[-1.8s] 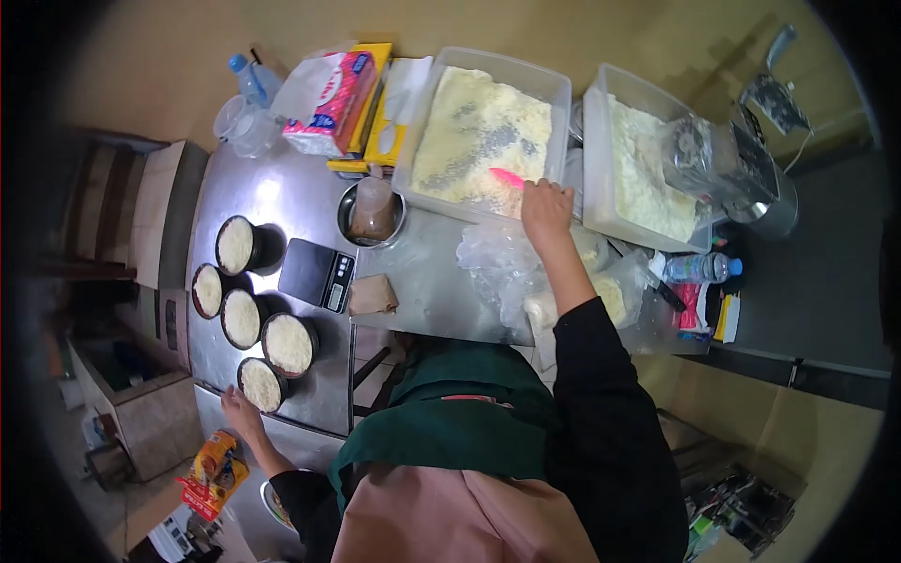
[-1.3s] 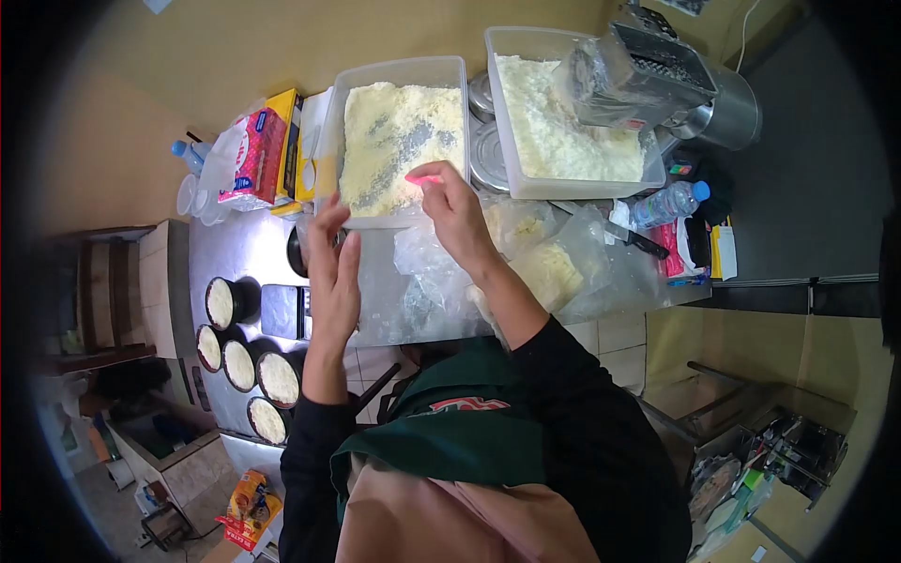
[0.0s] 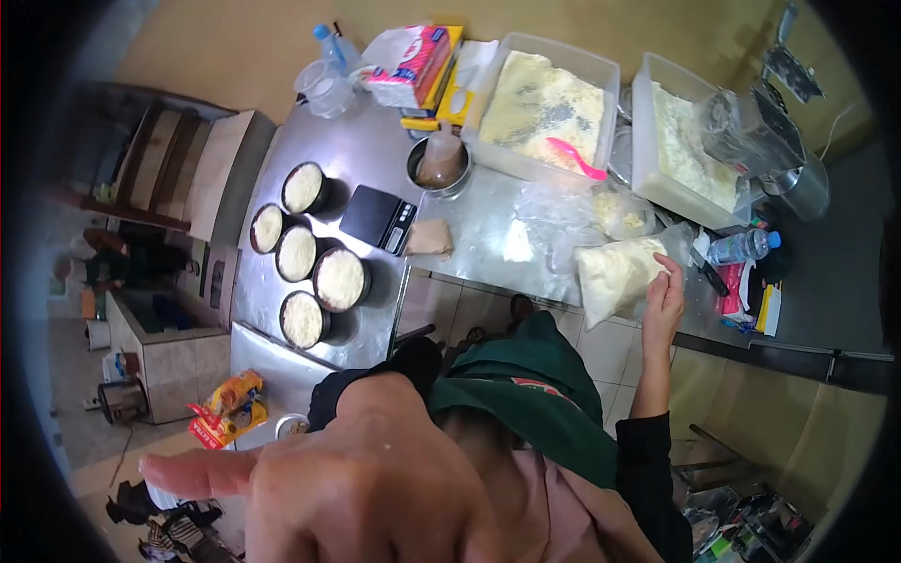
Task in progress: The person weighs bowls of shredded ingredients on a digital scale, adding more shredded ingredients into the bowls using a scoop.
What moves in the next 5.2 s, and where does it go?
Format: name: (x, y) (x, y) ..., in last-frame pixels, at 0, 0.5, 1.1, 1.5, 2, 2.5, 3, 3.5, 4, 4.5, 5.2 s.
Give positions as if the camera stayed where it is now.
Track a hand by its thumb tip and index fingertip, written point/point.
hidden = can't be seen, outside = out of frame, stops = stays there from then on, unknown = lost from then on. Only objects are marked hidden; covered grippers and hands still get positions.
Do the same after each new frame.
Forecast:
crumpled white tissue: (701, 242) (701, 242) (701, 242) (701, 242) (706, 241) (721, 246) (741, 254) (742, 251) (736, 247) (737, 269) hidden
left hand: (133, 477)/outside (332, 295)/(372, 282) (417, 264)/(464, 242) (622, 246)/(631, 233) (697, 284)/(686, 277) (733, 258)/(722, 253) (726, 245)/(730, 258) (726, 241)/(733, 247) (725, 239)/(729, 244) (718, 272)/(721, 277) (695, 259)/(708, 265)
right hand: (660, 273)/(651, 263) (570, 304)/(565, 285) (604, 329)/(605, 311) (705, 286)/(706, 274) (706, 251)/(705, 247) (748, 264)/(749, 262) (731, 280)/(758, 265) (752, 290)/(741, 275) (726, 282)/(745, 263) (754, 280)/(762, 255) (711, 321)/(707, 291)

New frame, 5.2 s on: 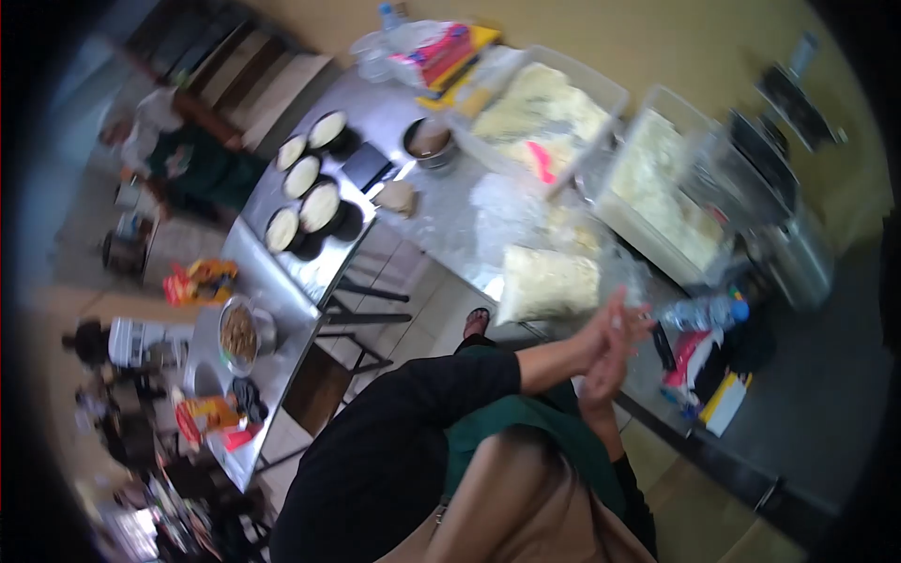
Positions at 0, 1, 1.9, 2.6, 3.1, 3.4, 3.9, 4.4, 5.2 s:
gray and yellow cloth: (249, 398) (249, 398) (249, 398) (249, 398) (249, 398) (249, 398) (247, 403) (235, 435) (278, 406)
left hand: (618, 287)/(645, 308) (583, 273)/(628, 294) (466, 281)/(478, 305) (373, 342)/(353, 301) (270, 379)/(268, 360) (254, 412)/(255, 409) (242, 420)/(242, 414) (235, 443)/(229, 444) (263, 415)/(256, 404)
right hand: (606, 355)/(612, 321) (608, 320)/(601, 290) (638, 321)/(646, 312) (351, 333)/(343, 313) (251, 401)/(252, 383) (336, 382)/(335, 370) (465, 365)/(470, 365) (384, 362)/(383, 358) (288, 393)/(290, 388)

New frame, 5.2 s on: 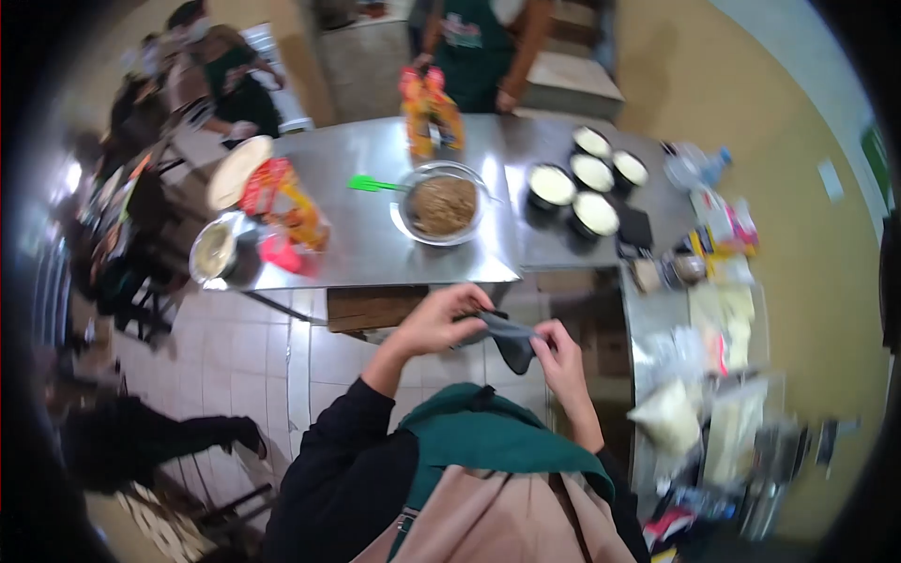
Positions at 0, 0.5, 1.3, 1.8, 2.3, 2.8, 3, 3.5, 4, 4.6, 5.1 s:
pink plastic scoop: (719, 352) (719, 352) (719, 352) (719, 352) (719, 352) (719, 352) (719, 352) (719, 352) (719, 345) (751, 326) (769, 323)
black bowl with red interior: (626, 172) (626, 172) (626, 172) (626, 172) (626, 172) (626, 172) (626, 172) (625, 171) (631, 170) (736, 249) (759, 301)
gray and yellow cloth: (507, 336) (548, 347) (672, 324) (684, 340) (669, 324) (654, 324) (657, 323) (658, 332) stops
left hand: (482, 327)/(488, 311) (536, 314)/(541, 297) (665, 301)/(672, 290) (694, 313)/(698, 310) (661, 287)/(657, 293) (621, 231)/(617, 244) (645, 211)/(643, 219) (621, 174)/(617, 180) (626, 179)/(624, 178) (722, 239)/(723, 241) (751, 293)/(749, 296)
right hand: (536, 339)/(538, 337) (569, 349)/(567, 339) (685, 346)/(693, 340) (694, 357)/(699, 349) (665, 333)/(672, 324) (668, 320)/(662, 321) (677, 310)/(667, 317) (701, 331)/(701, 328) (723, 359)/(723, 358) (747, 342)/(748, 343) (765, 339)/(769, 338)

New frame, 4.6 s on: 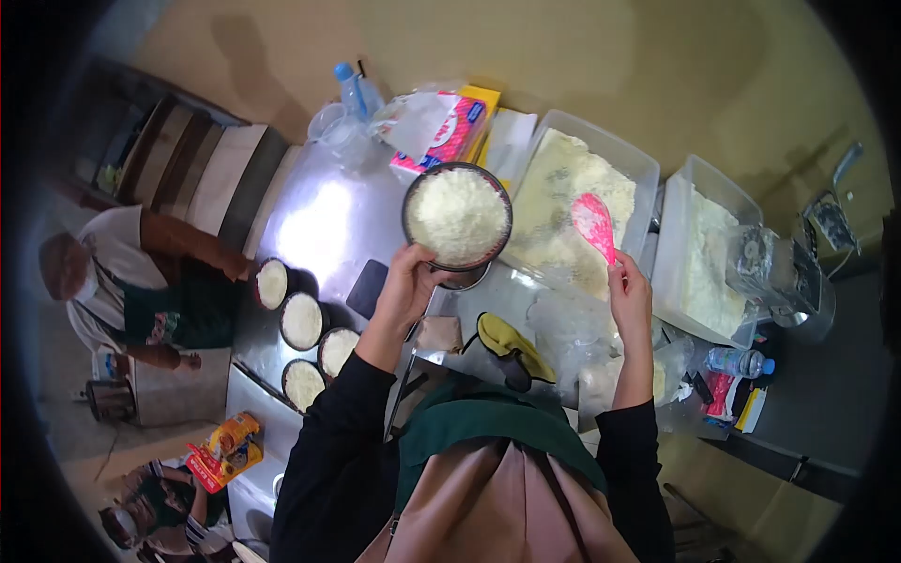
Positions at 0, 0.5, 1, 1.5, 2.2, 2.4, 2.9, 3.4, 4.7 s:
pink plastic scoop: (595, 228) (615, 207) (589, 215) (588, 226) (587, 215) (566, 229) (577, 209) (562, 232) (586, 197)
black bowl with red interior: (458, 215) (568, 205) (562, 212) (555, 212) (541, 210) (540, 206) (544, 206) (539, 205) (553, 200)
left hand: (425, 249)/(433, 235) (547, 219)/(549, 219) (548, 222)/(535, 217) (558, 228)/(525, 206) (547, 235)/(511, 190) (544, 225)/(512, 190) (541, 224)/(514, 189) (533, 222)/(509, 192) (543, 233)/(531, 178)
right hand: (612, 266)/(614, 253) (632, 246)/(637, 226) (604, 245)/(604, 231) (601, 251)/(601, 235) (610, 252)/(608, 227) (599, 261)/(591, 234) (598, 239)/(597, 214) (603, 254)/(587, 232) (612, 231)/(606, 201)

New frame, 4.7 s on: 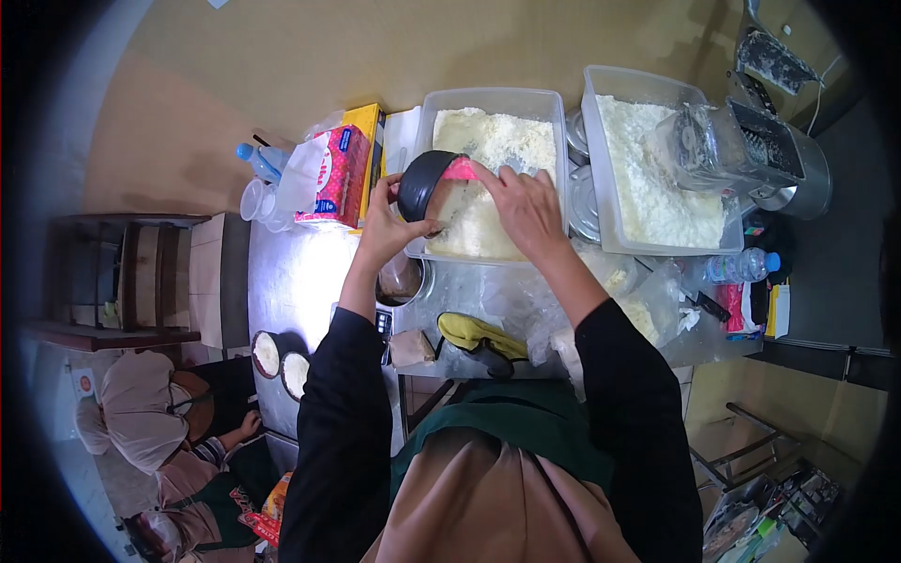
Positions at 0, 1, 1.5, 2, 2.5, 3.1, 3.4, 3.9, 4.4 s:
pink plastic scoop: (462, 170) (424, 185) (454, 189) (462, 164) (479, 192) (474, 163) (474, 189) (478, 191) (437, 200)
black bowl with red interior: (434, 189) (429, 177) (411, 178) (404, 187) (415, 184) (408, 189) (406, 188) (418, 172) (417, 180)
left hand: (436, 225)/(406, 178) (421, 211)/(401, 175) (431, 214)/(388, 174) (429, 231)/(381, 185) (439, 224)/(386, 178) (434, 232)/(380, 187) (433, 227)/(377, 182) (446, 209)/(391, 166) (431, 215)/(391, 180)
right hand: (504, 192)/(482, 165) (477, 194)/(453, 173) (484, 197)/(461, 177) (479, 177)/(458, 151) (503, 202)/(481, 179) (488, 175)/(472, 147) (482, 200)/(466, 176) (494, 204)/(486, 193) (481, 212)/(445, 190)

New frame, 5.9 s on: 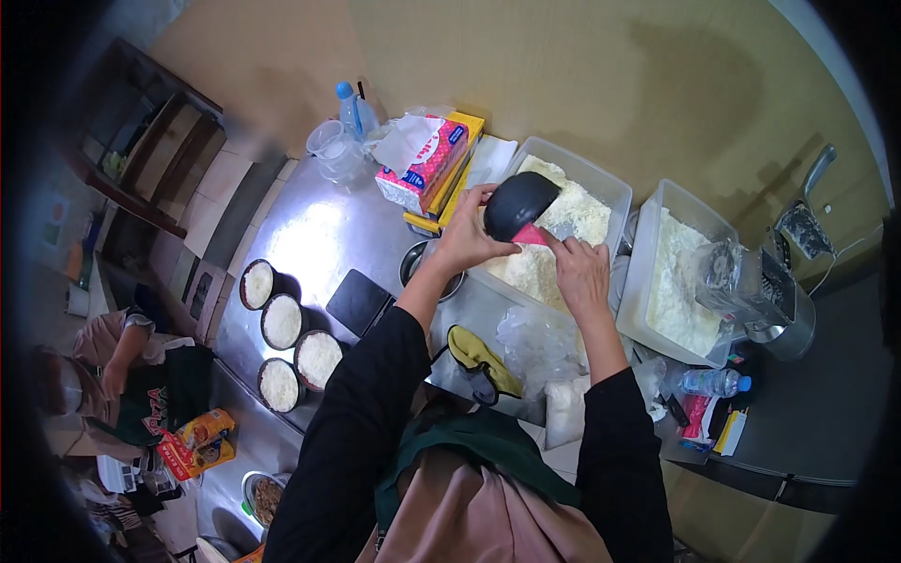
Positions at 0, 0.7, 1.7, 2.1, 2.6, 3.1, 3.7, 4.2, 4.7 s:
pink plastic scoop: (532, 236) (545, 230) (561, 251) (571, 241) (546, 250) (546, 255) (548, 258) (554, 246) (551, 247)
black bowl with red interior: (521, 205) (521, 205) (525, 222) (478, 218) (316, 290) (325, 287) (344, 297) stops
left hand: (517, 249)/(496, 188) (518, 249)/(496, 188) (522, 268)/(500, 204) (488, 263)/(444, 213) (304, 315)/(313, 310) (317, 309)/(326, 307) (342, 317)/(349, 315) (342, 318)/(351, 319) (381, 369)/(379, 361)
right hand: (563, 254)/(546, 231) (574, 249)/(561, 225) (571, 266)/(567, 240) (584, 270)/(587, 249) (567, 272)/(569, 248) (564, 281)/(568, 264) (562, 289)/(565, 274) (570, 274)/(572, 263) (564, 278)/(568, 267)

